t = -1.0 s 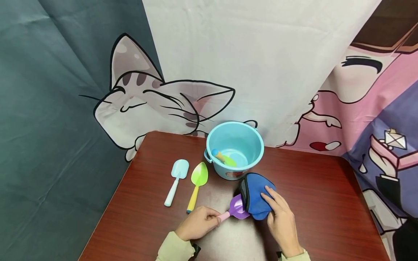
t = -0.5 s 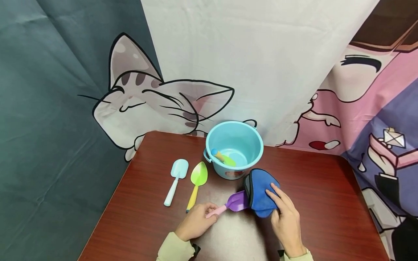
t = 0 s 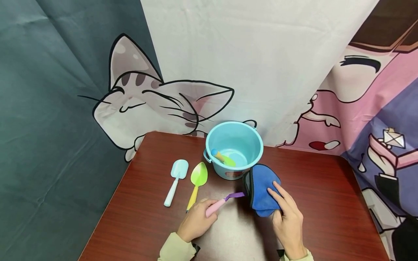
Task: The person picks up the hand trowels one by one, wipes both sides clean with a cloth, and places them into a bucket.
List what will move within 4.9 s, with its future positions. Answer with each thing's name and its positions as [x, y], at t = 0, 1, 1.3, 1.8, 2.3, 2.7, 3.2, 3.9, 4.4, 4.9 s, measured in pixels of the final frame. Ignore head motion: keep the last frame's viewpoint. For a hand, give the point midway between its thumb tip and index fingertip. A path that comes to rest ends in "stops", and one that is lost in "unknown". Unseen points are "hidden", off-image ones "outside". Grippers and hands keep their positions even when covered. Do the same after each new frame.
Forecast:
purple trowel with pink handle: [226, 199] [228, 207] [228, 206] [232, 204] [233, 204] [233, 205] [231, 206] [234, 205] [235, 204] [230, 196]
blue cleaning cloth: [263, 190] [243, 201] [244, 200] [247, 198] [258, 194] [265, 192] [247, 198] [249, 199] [260, 197] [275, 196]
left hand: [218, 209] [225, 209] [225, 209] [225, 210] [223, 211] [225, 211] [227, 210] [227, 211] [226, 210] [218, 203]
right hand: [276, 199] [245, 211] [247, 210] [259, 203] [271, 198] [278, 199] [255, 208] [260, 206] [273, 203] [286, 202]

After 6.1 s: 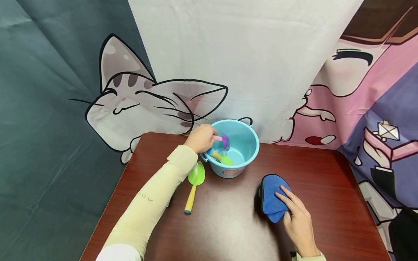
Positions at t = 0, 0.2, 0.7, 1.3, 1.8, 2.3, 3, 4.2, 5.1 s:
light blue trowel: [169, 182] [169, 182] [169, 182] [169, 182] [169, 182] [169, 182] [170, 179] [166, 178] [192, 199]
blue cleaning cloth: [274, 197] [274, 198] [273, 197] [272, 197] [271, 196] [272, 196] [272, 197] [272, 197] [262, 197]
left hand: [216, 137] [218, 138] [220, 143] [211, 131] [188, 142] [169, 170] [167, 188] [166, 186] [190, 209]
right hand: [285, 202] [284, 202] [283, 201] [282, 200] [281, 199] [281, 200] [282, 201] [284, 202] [274, 203]

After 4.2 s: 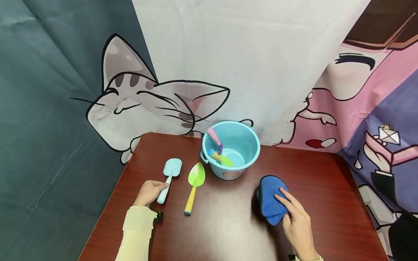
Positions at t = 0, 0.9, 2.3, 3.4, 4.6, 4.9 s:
light blue trowel: [169, 179] [196, 201] [219, 219] [225, 209] [221, 214] [218, 218]
blue cleaning cloth: [273, 199] [263, 199] [237, 204] [257, 193] [237, 202] [234, 204]
left hand: [166, 187] [190, 210] [219, 221] [217, 219] [220, 219] [216, 221]
right hand: [284, 204] [275, 206] [237, 214] [265, 200] [244, 212] [238, 215]

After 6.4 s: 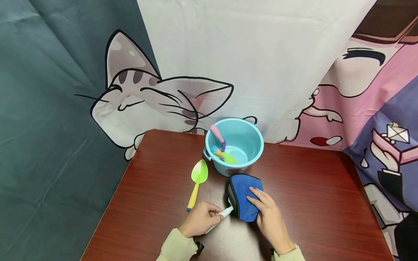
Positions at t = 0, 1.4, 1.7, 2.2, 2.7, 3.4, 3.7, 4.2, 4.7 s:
light blue trowel: [231, 209] [226, 196] [225, 197] [229, 200] [225, 206] [223, 208] [226, 208] [232, 205] [231, 204]
blue cleaning cloth: [246, 197] [269, 189] [266, 188] [253, 192] [238, 199] [238, 201] [241, 199] [247, 196] [262, 192]
left hand: [223, 218] [220, 204] [218, 204] [221, 207] [223, 208] stops
right hand: [255, 203] [280, 196] [275, 196] [263, 199] [248, 206] [245, 209] [250, 206] [258, 202] [273, 196]

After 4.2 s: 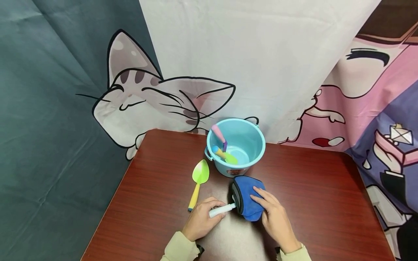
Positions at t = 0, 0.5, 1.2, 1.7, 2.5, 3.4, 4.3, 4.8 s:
light blue trowel: [233, 206] [232, 204] [233, 203] [230, 206] [233, 205] [227, 195] [231, 149] [232, 154]
blue cleaning cloth: [249, 197] [264, 193] [254, 194] [246, 200] [251, 197] [271, 198] stops
left hand: [225, 212] [224, 211] [225, 210] [226, 210] [224, 212] [213, 203] [222, 154] [227, 155]
right hand: [259, 202] [275, 197] [266, 202] [252, 207] [263, 203] [281, 201] [280, 203] unknown

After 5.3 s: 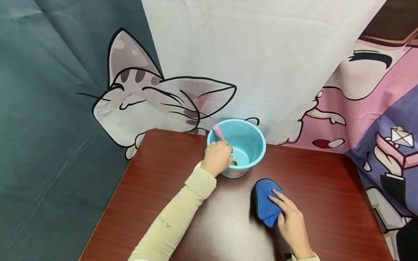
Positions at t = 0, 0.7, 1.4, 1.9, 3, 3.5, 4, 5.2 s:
green trowel with yellow handle: [198, 185] [198, 185] [198, 185] [198, 185] [192, 187] [201, 197] [217, 205] [225, 211]
blue cleaning cloth: [268, 202] [269, 201] [269, 200] [268, 200] [269, 200] [264, 199] [253, 200] [242, 202]
left hand: [229, 155] [206, 149] [191, 188] [195, 194] [189, 197] [195, 208] [208, 215] [223, 217]
right hand: [278, 204] [278, 204] [278, 203] [279, 204] [279, 204] [275, 204] [265, 209] [248, 213]

